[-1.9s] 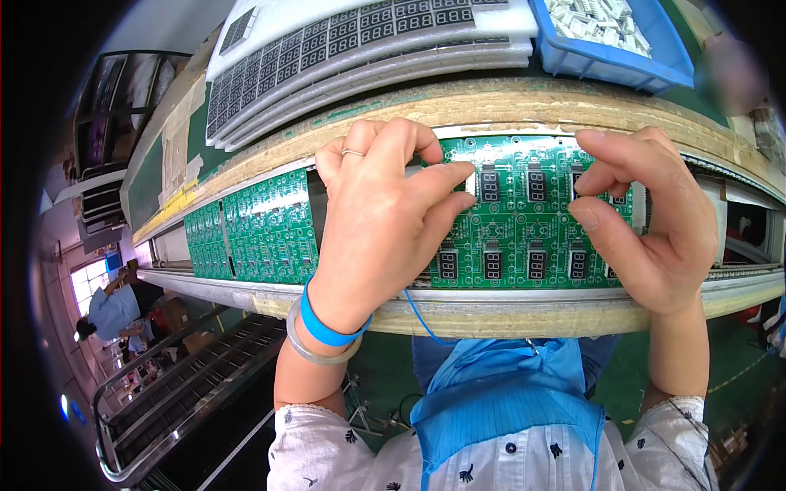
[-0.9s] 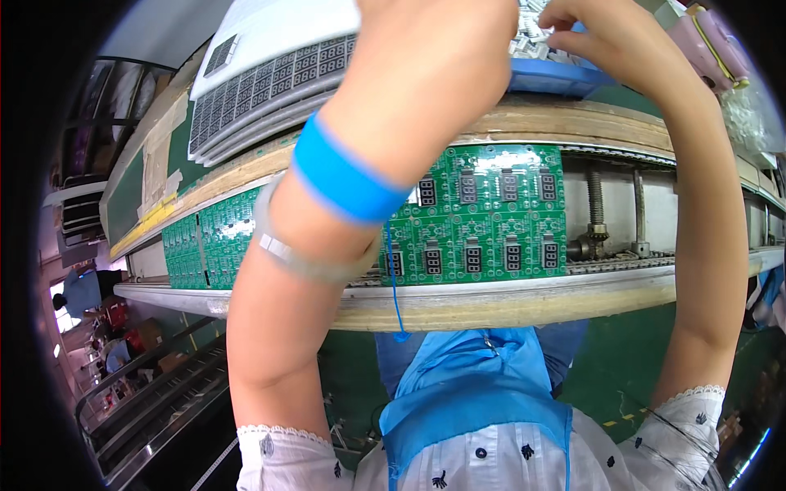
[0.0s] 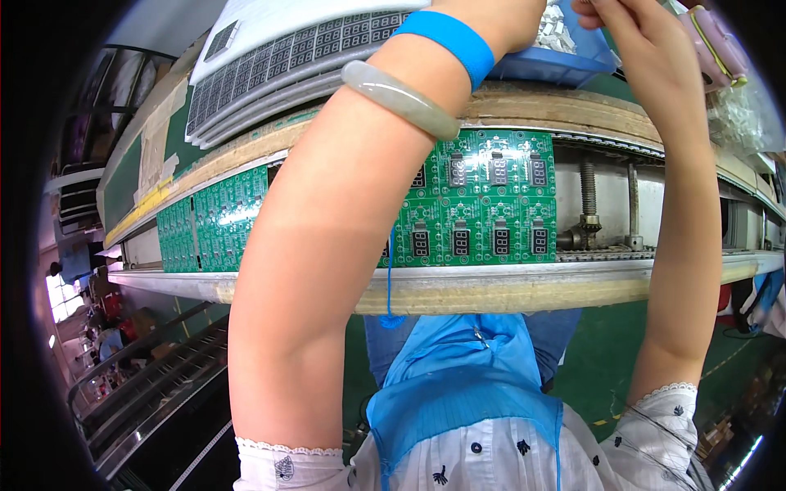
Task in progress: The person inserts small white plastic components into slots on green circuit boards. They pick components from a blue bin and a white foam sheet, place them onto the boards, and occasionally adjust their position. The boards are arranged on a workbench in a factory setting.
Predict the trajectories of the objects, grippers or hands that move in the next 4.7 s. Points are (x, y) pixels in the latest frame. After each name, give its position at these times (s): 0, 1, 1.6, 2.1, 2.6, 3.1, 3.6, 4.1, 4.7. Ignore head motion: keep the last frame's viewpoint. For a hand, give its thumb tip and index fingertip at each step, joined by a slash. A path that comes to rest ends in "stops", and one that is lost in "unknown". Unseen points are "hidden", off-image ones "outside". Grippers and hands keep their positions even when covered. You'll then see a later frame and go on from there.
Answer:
white plastic connector: hidden (512, 78) (458, 134) (430, 165) (439, 167) (439, 174) (437, 176) (441, 172) hidden
white plastic connector: hidden (602, 64) (596, 62) (602, 67) (605, 72) (609, 76) (614, 77) (616, 78) (621, 80)
left hand: (513, 15)/(508, 15) (511, 88)/(523, 70) outside (423, 189)/(434, 151) (429, 183)/(435, 156) (430, 186)/(435, 162) (424, 189)/(430, 162) (427, 181)/(435, 159) (423, 181)/(429, 160)
right hand: outside (621, 70)/(591, 50) (616, 72)/(586, 48) (621, 76)/(591, 52) (626, 82)/(593, 56) (628, 87)/(597, 61) (632, 89)/(602, 63) (636, 91)/(606, 64) (638, 93)/(611, 65)

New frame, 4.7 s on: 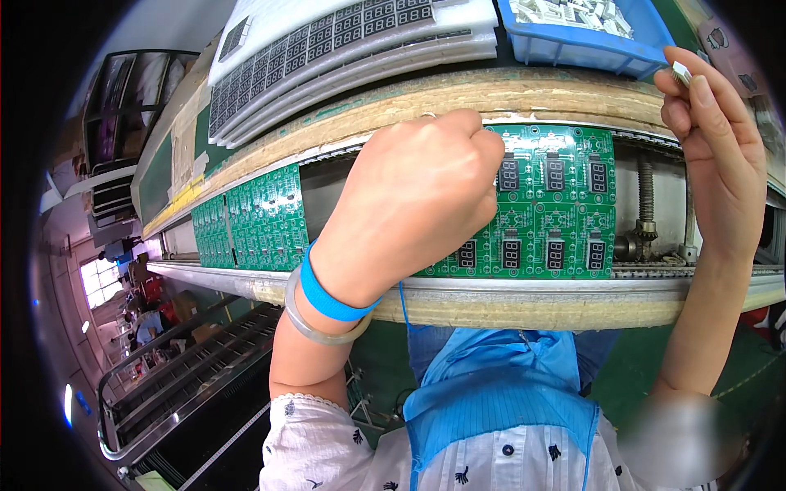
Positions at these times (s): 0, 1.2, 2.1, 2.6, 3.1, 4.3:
white plastic connector: (682, 74) (663, 80) (575, 146) (536, 168) (523, 171) (522, 168)
left hand: (470, 182)/(476, 157) (469, 166)/(477, 137) (571, 163)/(571, 129) (550, 197)/(543, 163) (515, 191)/(524, 161) outside
right hand: (702, 91)/(670, 56) (684, 99)/(653, 65) (596, 171)/(591, 126) (578, 178)/(583, 155) (604, 149)/(600, 88) (597, 5)/(596, 1)

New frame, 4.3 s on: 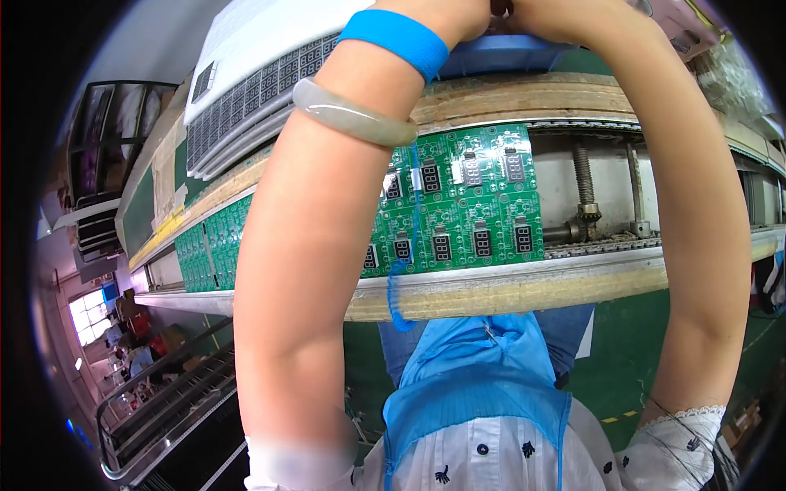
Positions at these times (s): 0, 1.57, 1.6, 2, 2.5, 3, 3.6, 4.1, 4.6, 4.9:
white plastic connector: hidden (489, 151) (490, 150) (511, 162) (556, 108) (563, 106) (562, 110) (565, 109) (568, 109) (549, 129)
white plastic connector: hidden (555, 115) (548, 125) (535, 158) (579, 115) (585, 112) (586, 117) (589, 116) (592, 116) (571, 132)
white plastic connector: hidden hidden hidden hidden (479, 150) (494, 168) (499, 166) (497, 168) (502, 169) (504, 168)
left hand: (458, 0)/(458, 1) (474, 147)/(483, 109) (476, 147)/(481, 107) (496, 155)/(493, 105) (471, 163)/(479, 126) (481, 182)/(499, 149) (480, 177)/(490, 165) (479, 180)/(489, 168) (482, 176)/(490, 163) (502, 148)/(493, 112)
right hand: (509, 8)/(511, 5) (561, 107)/(543, 84) (556, 120)/(539, 96) (531, 176)/(510, 139) (566, 131)/(548, 90) (579, 128)/(564, 87) (578, 135)/(563, 88) (581, 135)/(566, 86) (585, 134)/(567, 89) (563, 146)/(548, 104)

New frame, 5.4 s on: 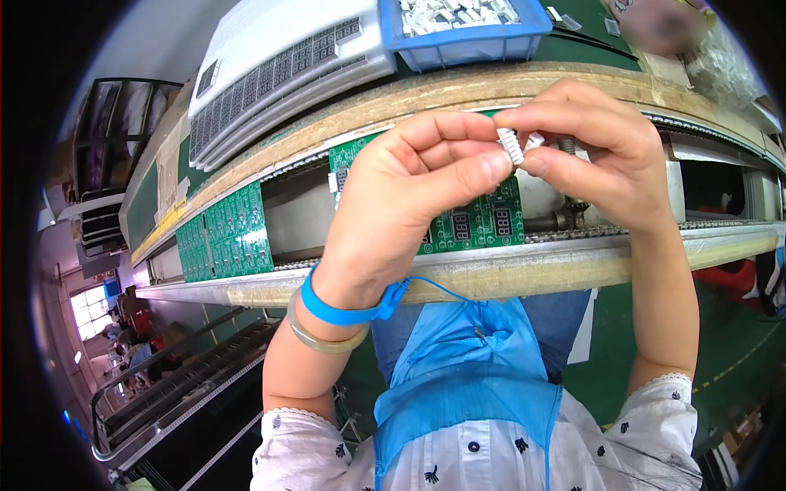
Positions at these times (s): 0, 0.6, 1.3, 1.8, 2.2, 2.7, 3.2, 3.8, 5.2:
white plastic connector: (510, 146) (494, 183) (481, 226) (483, 223) (486, 224) hidden hidden (486, 225) hidden
white plastic connector: (534, 141) (526, 158) (558, 109) (558, 107) (558, 111) (561, 113) stops
left hand: (493, 147)/(502, 129) (467, 182)/(484, 159) (469, 241)/(485, 211) (469, 236)/(480, 211) (474, 234)/(479, 211) (472, 234)/(480, 209) (474, 237)/(484, 209) (464, 236)/(472, 211) (468, 231)/(470, 210)
right hand: (532, 164)/(498, 118) (528, 173)/(500, 132) (545, 125)/(541, 92) (540, 122)/(539, 86) (544, 128)/(544, 90) (549, 130)/(547, 92) (549, 133)/(548, 93) (550, 132)/(550, 93) (553, 136)/(555, 96)

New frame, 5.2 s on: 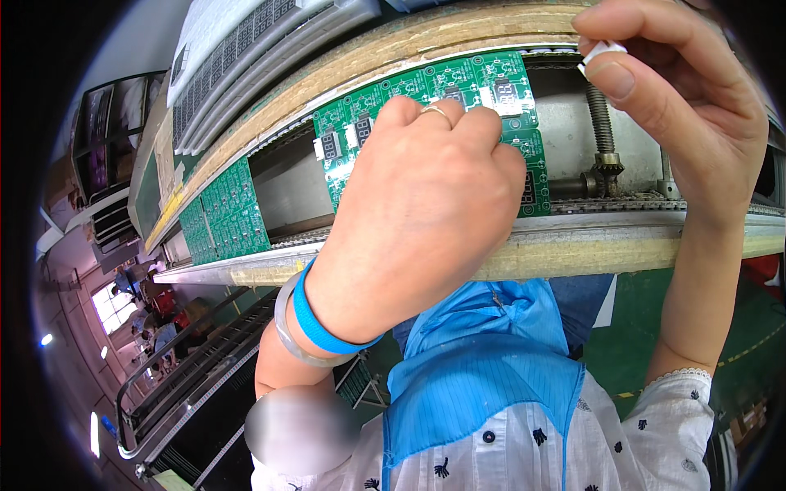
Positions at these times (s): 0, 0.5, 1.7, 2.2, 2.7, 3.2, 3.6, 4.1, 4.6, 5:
white plastic connector: (602, 52) (602, 53) (608, 49) (562, 56) (539, 142) (453, 195) (462, 188) (461, 188) (453, 195) (453, 195)
left hand: (479, 198)/(481, 173) (481, 198)/(485, 171) (486, 202)/(498, 171) (493, 165)/(504, 137) (521, 168)/(510, 89) (436, 219)/(441, 178) (451, 211)/(449, 179) (451, 210)/(449, 181) (432, 191)/(430, 152) outside
right hand: (586, 80)/(585, 28) (573, 77)/(577, 25) (581, 73)/(577, 17) (576, 74)/(544, 25) (552, 148)/(533, 80) (512, 163)/(495, 101) (516, 152)/(490, 88) (525, 150)/(504, 86) (559, 72)/(537, 27) outside

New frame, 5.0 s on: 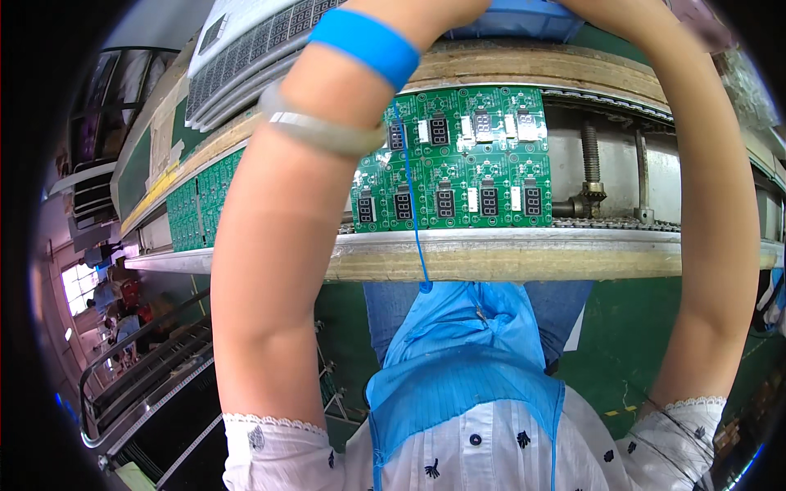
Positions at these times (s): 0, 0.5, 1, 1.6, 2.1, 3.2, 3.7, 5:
white plastic connector: hidden hidden hidden (414, 4) (376, 67) (434, 197) (439, 197) (425, 204)
white plastic connector: hidden hidden hidden hidden (491, 35) (567, 48) (568, 50) (481, 129)
left hand: outside outside outside outside (367, 65)/(404, 45) (425, 212)/(436, 184) (430, 211)/(439, 186) (432, 161)/(435, 126)
right hand: outside outside (544, 1)/outside outside (492, 44)/(485, 19) (560, 48)/(565, 28) (563, 55)/(566, 32) (484, 141)/(473, 103)

